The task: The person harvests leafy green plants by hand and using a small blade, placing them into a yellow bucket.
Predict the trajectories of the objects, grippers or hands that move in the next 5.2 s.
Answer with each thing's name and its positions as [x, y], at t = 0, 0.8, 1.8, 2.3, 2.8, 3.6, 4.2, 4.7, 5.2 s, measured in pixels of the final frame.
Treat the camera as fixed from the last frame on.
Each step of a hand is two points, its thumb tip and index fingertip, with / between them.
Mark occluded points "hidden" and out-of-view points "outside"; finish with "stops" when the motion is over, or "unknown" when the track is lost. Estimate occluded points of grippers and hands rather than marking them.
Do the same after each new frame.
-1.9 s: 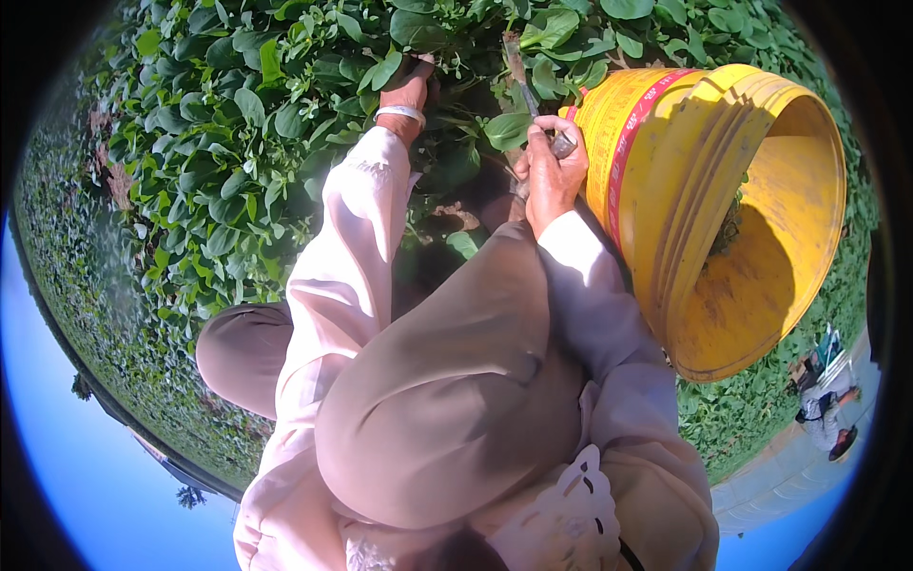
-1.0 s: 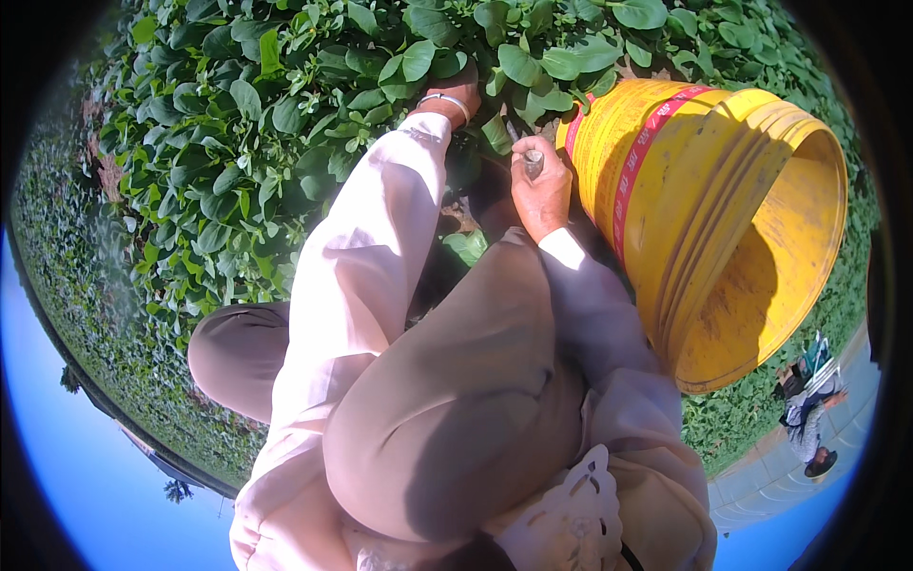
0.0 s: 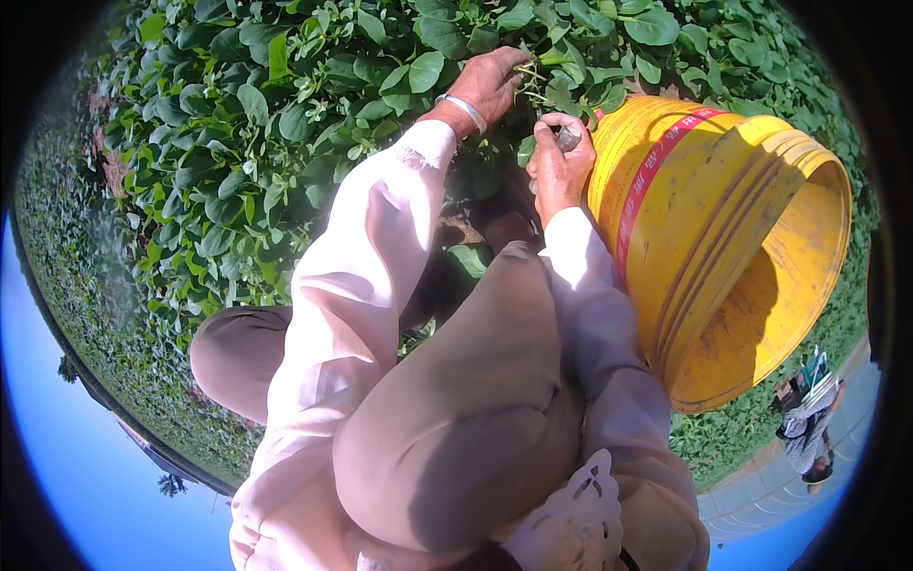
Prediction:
small metal blade with wooden handle: [558, 133] [514, 127] [511, 146] [516, 178] [517, 161] [526, 114] [510, 173] [498, 180] [504, 190]
bunch of pulled green plants: [528, 71] [486, 37] [409, 40] [542, 86] [452, 56] [385, 80] [455, 88] [442, 100] [397, 112]
left hand: [518, 72]/[527, 56] [483, 60]/[486, 35] [434, 45]/[436, 46] [514, 106]/[525, 86] [454, 65]/[453, 62] [397, 91]/[408, 84] [451, 104]/[444, 95] [446, 110]/[437, 100] [427, 109]/[427, 110]
right hand: [534, 128]/[544, 122] [509, 141]/[513, 130] [515, 166]/[519, 159] [513, 187]/[517, 176] [527, 185]/[529, 177] [534, 144]/[539, 139] [520, 205]/[523, 189] [498, 188]/[497, 171] [524, 224]/[524, 209]

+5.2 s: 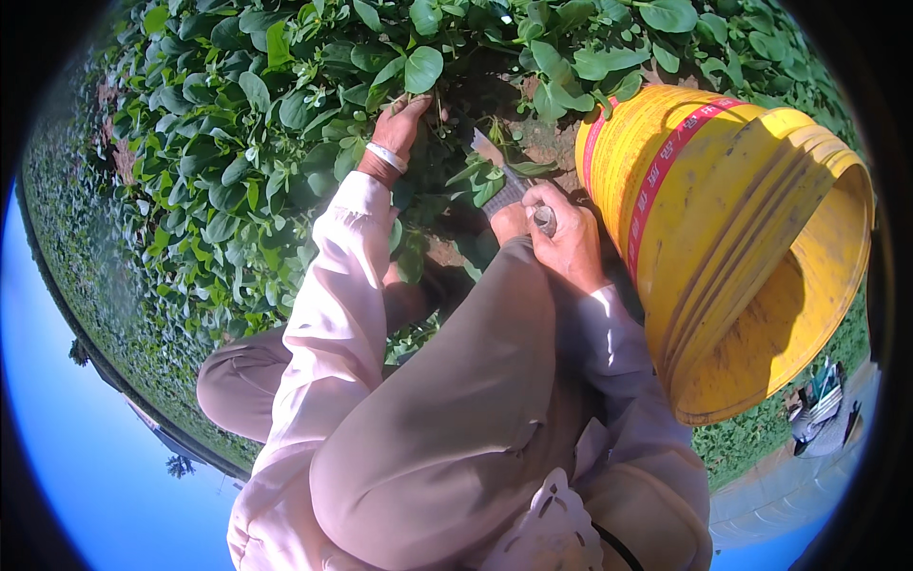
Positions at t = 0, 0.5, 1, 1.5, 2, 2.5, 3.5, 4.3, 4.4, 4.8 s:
small metal blade with wooden handle: [514, 178] [534, 167] [535, 167] [533, 166] [527, 171] [527, 167] [516, 159] [495, 144] [493, 141] [472, 132]
bunch of pulled green plants: [404, 97] [478, 111] [469, 108] [473, 107] [467, 94] [435, 85] [470, 84] [377, 100] stops
left hand: [434, 94]/[436, 95] [484, 127]/[463, 98] [475, 123]/[471, 106] [467, 126]/[480, 115] [474, 107]/[459, 95] [421, 79]/[422, 75] [464, 102]/[468, 92] [435, 93]/[423, 84] [430, 89]/[424, 81] [432, 86]/[427, 76]
right hand: [534, 214]/[534, 199] [546, 216]/[551, 192] [545, 211]/[550, 194] [537, 206]/[547, 190] [531, 187]/[534, 176] [515, 188]/[521, 175] [520, 190]/[526, 173] [505, 172]/[509, 157] [502, 170]/[507, 154] [482, 162]/[485, 147]

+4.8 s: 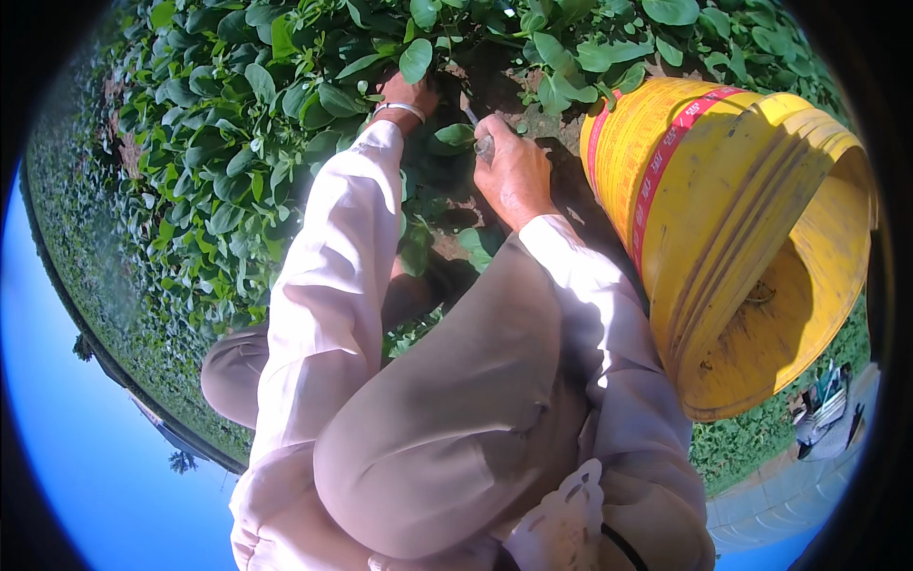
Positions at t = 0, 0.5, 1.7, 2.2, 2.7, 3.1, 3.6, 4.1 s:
small metal blade with wooden handle: [475, 124] [490, 120] [483, 144] [469, 115] [488, 131] [461, 133] [498, 162] [461, 125]
bunch of pulled green plants: [379, 89] [396, 67] [359, 91] [388, 86] [385, 79] [383, 82] [317, 76] [340, 137]
left hand: [436, 81]/[431, 71] [423, 67]/[424, 63] [379, 85]/[388, 79] [411, 94]/[413, 81] [407, 92]/[393, 76] [398, 82]/[388, 80] [326, 77]/[345, 79] [357, 140]/[369, 134]
right hand: [485, 153]/[488, 139] [495, 133]/[497, 126] [503, 171]/[506, 160] [480, 148]/[478, 125] [498, 154]/[502, 142] [474, 158]/[470, 141] [496, 173]/[495, 156] [470, 137]/[472, 124]

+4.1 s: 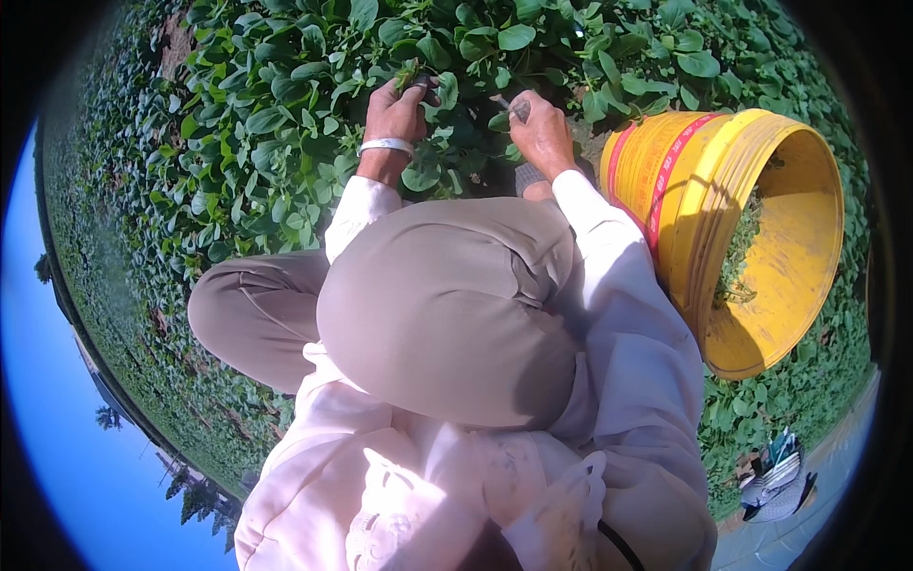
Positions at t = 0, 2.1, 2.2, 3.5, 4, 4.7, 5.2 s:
small metal blade with wooden handle: [509, 106] [494, 161] [495, 160] [505, 175] [523, 188] [514, 177] [516, 177]
bunch of pulled green plants: [411, 77] hidden hidden hidden [487, 181] hidden hidden
left hand: [427, 83]/[436, 83] [434, 143]/[421, 142] [432, 142]/[420, 139] [426, 141]/[411, 138] [489, 184]/[480, 177] [445, 168]/[438, 171] outside
right hand: [515, 117]/[518, 108] [517, 186]/[514, 171] [518, 186]/[515, 171] [528, 203]/[525, 185] [530, 202]/[526, 184] [532, 195]/[531, 184] [531, 188]/[532, 182]

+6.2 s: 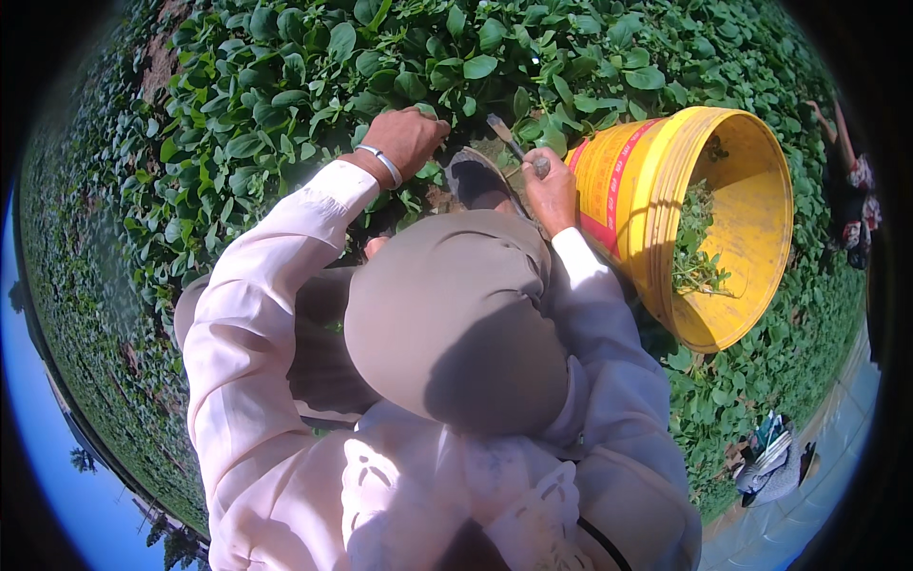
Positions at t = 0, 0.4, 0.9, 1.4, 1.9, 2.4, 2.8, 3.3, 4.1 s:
small metal blade with wooden handle: [515, 147] [524, 166] [533, 145] [531, 109] [530, 104] [533, 105] [532, 100] [531, 101] [540, 86]
bunch of pulled green plants with roots: hidden hidden hidden [486, 80] [502, 66] [487, 35] [473, 8] outside hidden
left hand: [434, 141]/[435, 138] [484, 115]/[481, 112] [504, 109]/[501, 105] [476, 79]/[476, 78] [505, 60]/[502, 66] [486, 76]/[485, 74] [478, 73]/[476, 74] outside [486, 54]/[478, 56]
right hand: [526, 167]/[530, 163] [527, 175]/[530, 172] [535, 160]/[538, 156] [535, 126]/[537, 126] [533, 113]/[536, 114] [539, 118]/[542, 119] [539, 117]/[542, 118] [532, 103]/[533, 105] [550, 109]/[554, 125]

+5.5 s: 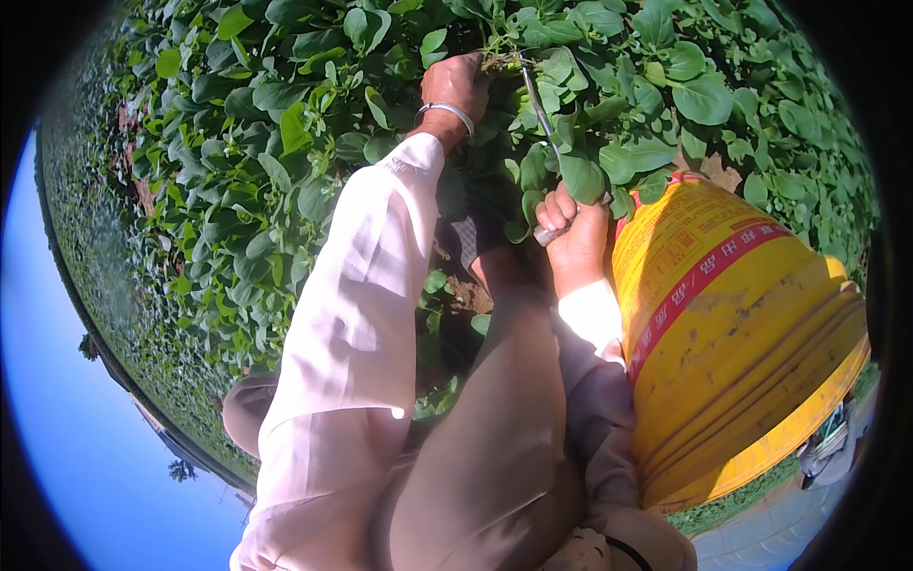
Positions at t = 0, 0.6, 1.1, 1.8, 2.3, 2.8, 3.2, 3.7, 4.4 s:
small metal blade with wooden handle: [546, 128] [495, 189] [485, 197] [505, 131] [506, 138] [505, 139] [507, 140] [506, 141] [467, 186]
bunch of pulled green plants with roots: [499, 61] [374, 71] [360, 67] [340, 62] [370, 67] [399, 71] [422, 76] [402, 67] [360, 51]
left hand: [488, 75]/[479, 61] [384, 80]/[399, 79] [444, 111]/[438, 107] [366, 66]/[370, 65] [413, 77]/[410, 82] [422, 88]/[416, 89] [410, 88]/[402, 93] [390, 73]/[386, 71] [371, 76]/[382, 78]
right hand: [575, 174]/[574, 193] [494, 197]/[499, 193] [487, 220]/[489, 197] [503, 137]/[506, 140] [514, 149]/[518, 152] [512, 150]/[515, 153] [515, 151]/[518, 153] [513, 154]/[516, 155] [493, 206]/[487, 185]

